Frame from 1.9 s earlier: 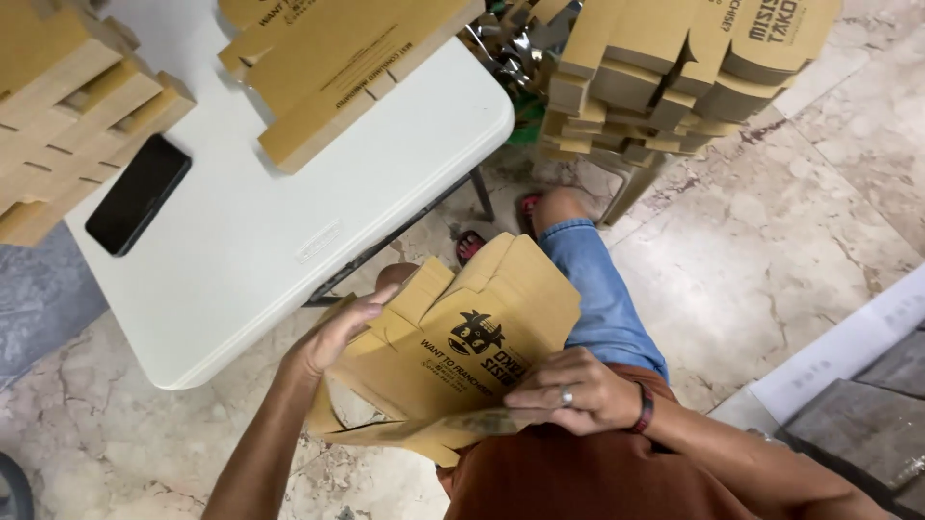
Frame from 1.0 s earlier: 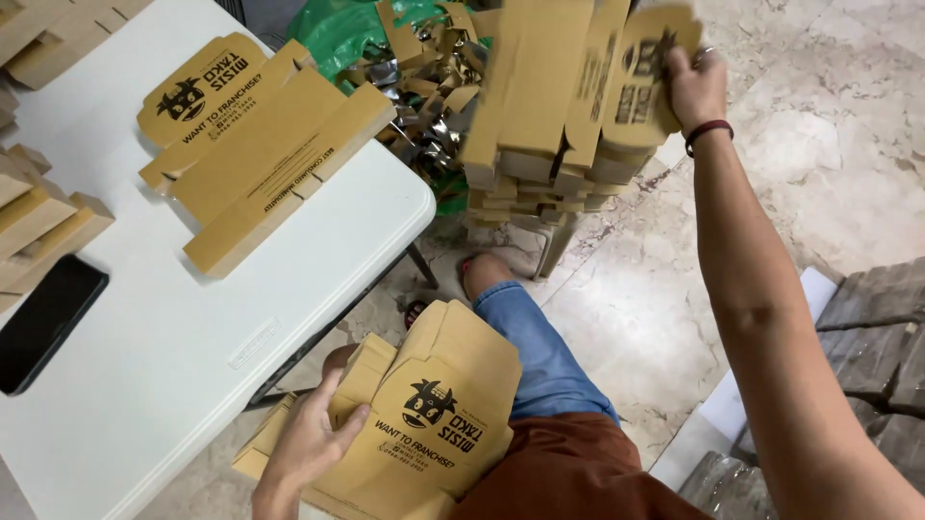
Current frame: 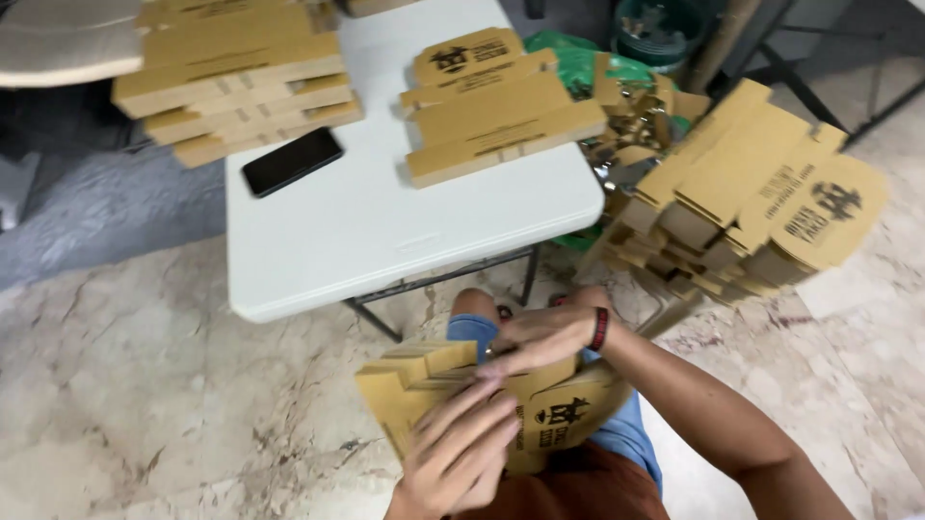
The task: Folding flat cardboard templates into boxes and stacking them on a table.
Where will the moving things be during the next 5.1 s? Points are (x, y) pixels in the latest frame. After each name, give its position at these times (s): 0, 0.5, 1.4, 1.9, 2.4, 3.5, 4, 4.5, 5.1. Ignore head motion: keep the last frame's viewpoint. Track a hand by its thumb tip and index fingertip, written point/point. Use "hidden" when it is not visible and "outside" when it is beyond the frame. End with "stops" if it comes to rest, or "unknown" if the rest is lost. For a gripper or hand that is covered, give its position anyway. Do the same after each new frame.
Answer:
bundle of flat cardboard box templates: (499, 412) (513, 397) (509, 106) (475, 73) (463, 80) (478, 67) (476, 81) (485, 86) (491, 90)
left hand: (489, 422)/(500, 408) (464, 409)/(462, 387) (432, 156)/(411, 124) (405, 132)/(376, 110) (399, 176)/(371, 132) (421, 94)/(416, 83) (425, 98)/(402, 103) outside/(451, 34) (493, 1)/(454, 29)
right hand: (481, 384)/(529, 362) (470, 392)/(441, 352) (585, 101)/(593, 53) (539, 61)/(538, 31) (539, 120)/(557, 95) (548, 44)/(558, 38) (557, 68)/(564, 44) (515, 180)/(517, 175) (511, 171)/(520, 184)

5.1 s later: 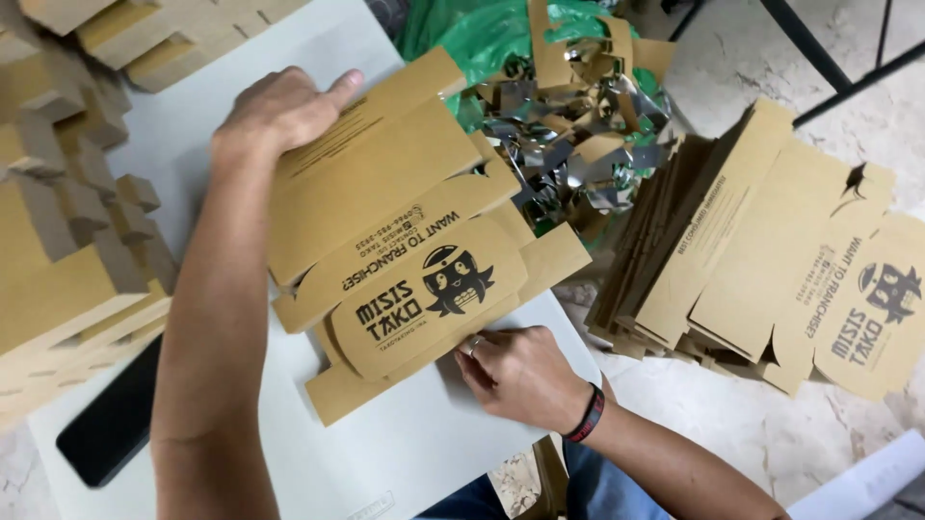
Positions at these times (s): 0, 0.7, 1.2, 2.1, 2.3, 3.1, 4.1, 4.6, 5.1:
bundle of flat cardboard box templates: (397, 220) (355, 229) stops
bundle of flat cardboard box templates: hidden hidden hidden hidden hidden (782, 258) outside outside outside
left hand: (357, 71)/(308, 117) (256, 362)/(224, 318) (287, 308)/(281, 284) outside/(537, 478) (745, 350)/(709, 272) (727, 295)/(696, 227) (761, 316)/(727, 246) (630, 497)/outside outside
right hand: (461, 354)/(479, 372) (642, 487)/(640, 478) unknown

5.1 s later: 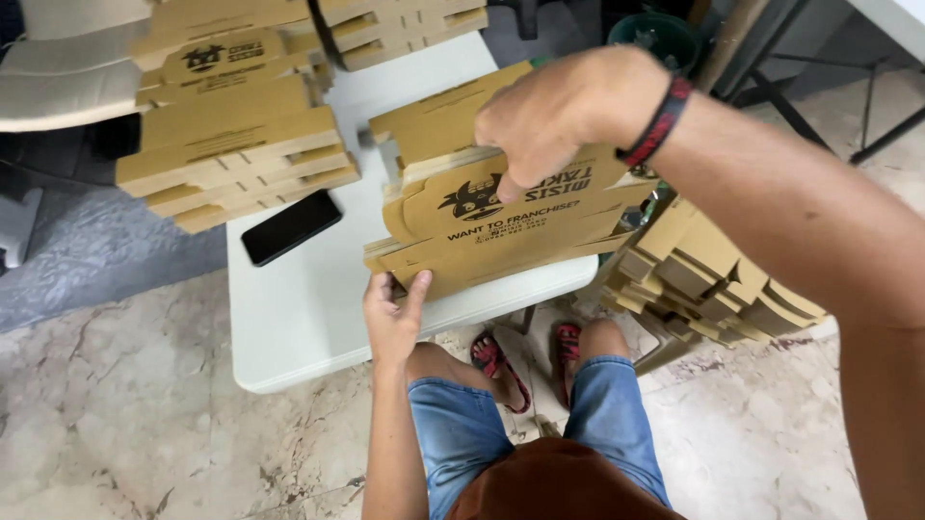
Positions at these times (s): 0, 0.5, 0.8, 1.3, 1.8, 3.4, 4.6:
bundle of flat cardboard box templates: (509, 220) (499, 213) (504, 211) (510, 224) (505, 304) (490, 446) (467, 437)
left hand: (426, 274)/(414, 275) (450, 274)/(429, 259) (450, 264)/(423, 281) (449, 268)/(436, 268) (368, 351)/(286, 311) (428, 423)/(431, 418) unknown
right hand: (499, 206)/(493, 146) (525, 154)/(524, 126) (544, 116)/(525, 123) (472, 225)/(494, 176) (520, 282)/(571, 274) (493, 372)/(539, 379) (467, 374)/(466, 362)

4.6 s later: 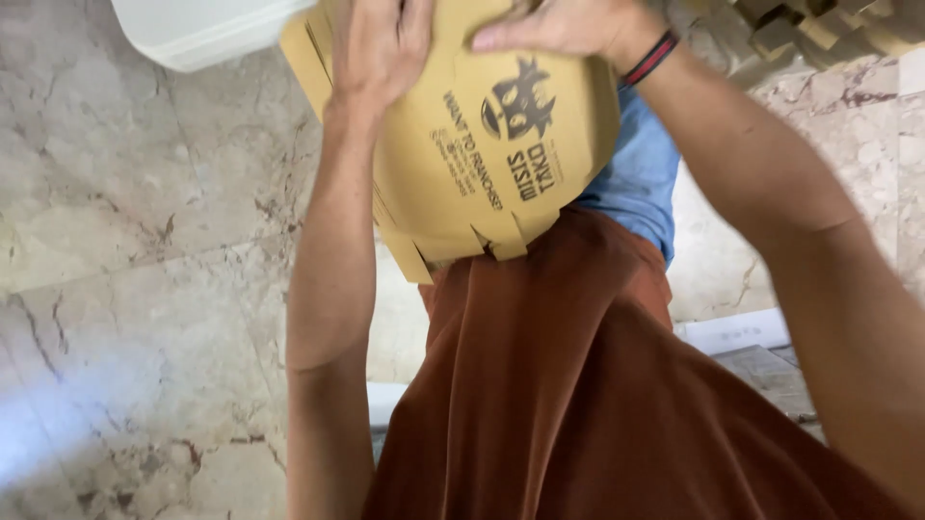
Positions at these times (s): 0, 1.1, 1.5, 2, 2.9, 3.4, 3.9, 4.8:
bundle of flat cardboard box templates: (470, 144) (481, 170) (491, 194) (508, 177) (507, 194) (505, 195) (502, 155) (510, 166)
right hand: (476, 46)/(474, 36) (464, 135)/(524, 120) (467, 169)/(521, 130) (639, 191)/(593, 156) (593, 209)/(570, 192) (591, 189)/(567, 153) (589, 156)/(578, 130) (587, 186)/(568, 156)

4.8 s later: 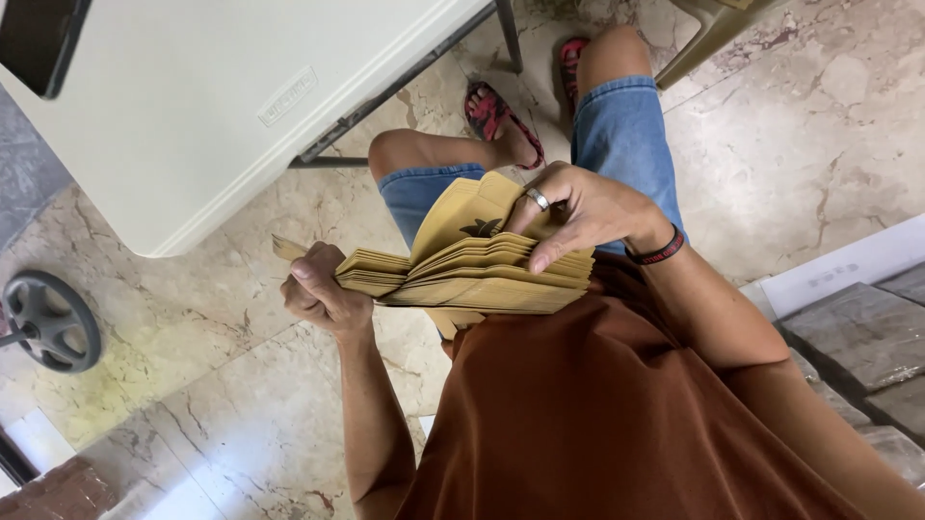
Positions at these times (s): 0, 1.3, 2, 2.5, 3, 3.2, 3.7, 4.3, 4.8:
bundle of flat cardboard box templates: (455, 267) (449, 280) (429, 245) (474, 241) (465, 243) (465, 258) (462, 270) (461, 277) (464, 270)
left hand: (297, 261)/(351, 283) (306, 272)/(356, 297) (297, 159)/(330, 229) (330, 174)/(364, 233) (300, 217)/(354, 258) (294, 234)/(352, 258) (285, 251)/(349, 276) (284, 255)/(343, 287) (294, 242)/(351, 275)
right hand: (528, 275)/(503, 248) (531, 305)/(489, 260) (504, 166)/(500, 154) (532, 190)/(504, 171) (508, 269)/(501, 213) (507, 282)/(501, 226) (510, 299)/(499, 247) (505, 291)/(502, 259) (495, 267)/(516, 259)

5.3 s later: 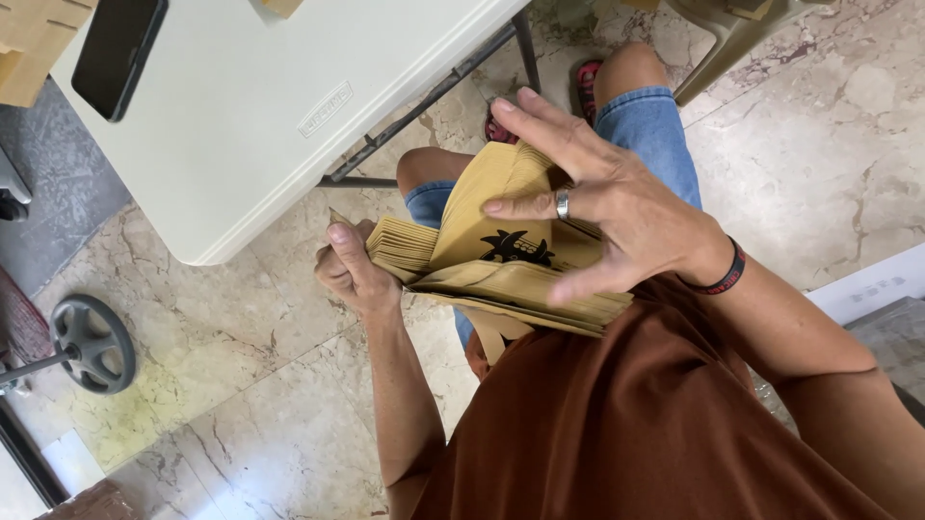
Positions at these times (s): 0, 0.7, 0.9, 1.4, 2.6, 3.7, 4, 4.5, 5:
left hand: (338, 233)/(362, 280) (340, 241)/(365, 284) (341, 243)/(365, 284) (347, 237)/(371, 283) (348, 242)/(374, 284) (351, 244)/(372, 288) (351, 251)/(376, 292) stops
right hand: (541, 280)/(486, 211) (546, 289)/(491, 211) (547, 288)/(494, 213) (535, 216)/(486, 228) (548, 302)/(494, 241) (538, 260)/(479, 248) (543, 335)/(484, 257) (549, 331)/(491, 261) (551, 316)/(492, 255)

